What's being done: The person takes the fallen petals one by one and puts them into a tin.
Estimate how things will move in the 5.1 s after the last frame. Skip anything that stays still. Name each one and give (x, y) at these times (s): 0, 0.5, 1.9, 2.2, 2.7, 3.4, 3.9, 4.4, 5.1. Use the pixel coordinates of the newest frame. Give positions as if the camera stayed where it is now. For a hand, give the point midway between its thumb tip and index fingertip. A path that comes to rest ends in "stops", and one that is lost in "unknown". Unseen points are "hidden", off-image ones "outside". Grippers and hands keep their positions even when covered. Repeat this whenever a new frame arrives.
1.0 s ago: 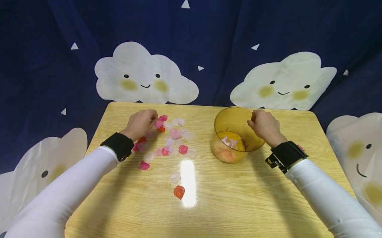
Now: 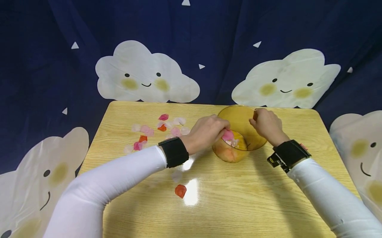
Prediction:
small white petal: (128, 149) (128, 149) (129, 149) (129, 150) (130, 129) (203, 109) (231, 136) hidden hidden
left hand: (227, 130) (218, 122) (130, 149) (129, 150) (131, 129) (205, 110) (228, 135) (199, 116) (151, 133)

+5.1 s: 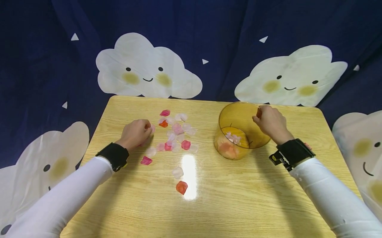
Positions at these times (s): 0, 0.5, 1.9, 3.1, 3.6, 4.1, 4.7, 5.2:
red and magenta petal pair: (142, 138) (142, 138) (142, 138) (142, 138) (142, 138) (144, 138) (159, 122) (172, 107)
left hand: (152, 129) (147, 140) (190, 105) (224, 116) (162, 112) (146, 136) (146, 132) (174, 106)

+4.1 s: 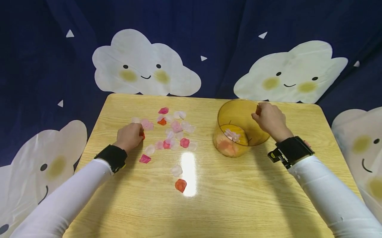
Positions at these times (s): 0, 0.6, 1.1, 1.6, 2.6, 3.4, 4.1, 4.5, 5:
red and magenta petal pair: (143, 136) (157, 120) (170, 105) (216, 108) (232, 132) stops
light pink petal: (146, 124) (146, 124) (146, 124) (146, 124) (146, 124) hidden hidden (170, 113) (217, 108)
left hand: (144, 135) (144, 130) (172, 104) (217, 108) (213, 110) (151, 119) (149, 123) (172, 112) (219, 109)

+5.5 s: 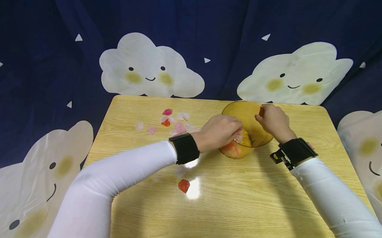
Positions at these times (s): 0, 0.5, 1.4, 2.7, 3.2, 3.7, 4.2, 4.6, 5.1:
white petal: (165, 119) (165, 119) (167, 118) (212, 105) (234, 129) hidden hidden hidden hidden
left hand: (240, 132) (234, 122) (168, 114) (209, 105) (231, 126) (221, 115) (165, 110) (145, 120) (140, 124)

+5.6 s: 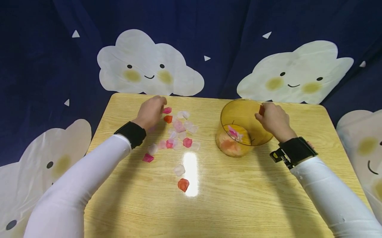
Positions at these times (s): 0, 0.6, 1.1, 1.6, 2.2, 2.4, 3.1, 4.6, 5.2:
pinkish white petal: (165, 104) (231, 111) (239, 135) hidden hidden hidden hidden hidden hidden
deep pink petal: (167, 110) (167, 110) (167, 110) (167, 110) (167, 110) (169, 110) (167, 110) (234, 135) (234, 135)
left hand: (165, 106) (232, 113) (240, 129) (214, 101) (172, 106) (170, 109) (166, 109) (231, 121) (173, 115)

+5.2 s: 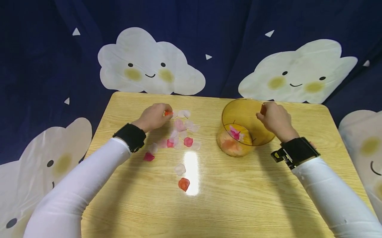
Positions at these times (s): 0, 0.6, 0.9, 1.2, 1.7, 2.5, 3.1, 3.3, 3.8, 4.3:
light pink petal: (152, 127) (153, 127) (162, 118) (185, 110) (234, 112) hidden hidden hidden hidden hidden
white petal: (153, 148) (153, 148) (153, 148) (153, 148) (153, 148) (153, 148) (153, 148) (153, 148) (156, 143) (193, 116)
left hand: (174, 114) (154, 128) (162, 120) (187, 111) (235, 113) (222, 109) (163, 137) (157, 147) (157, 141) (196, 115)

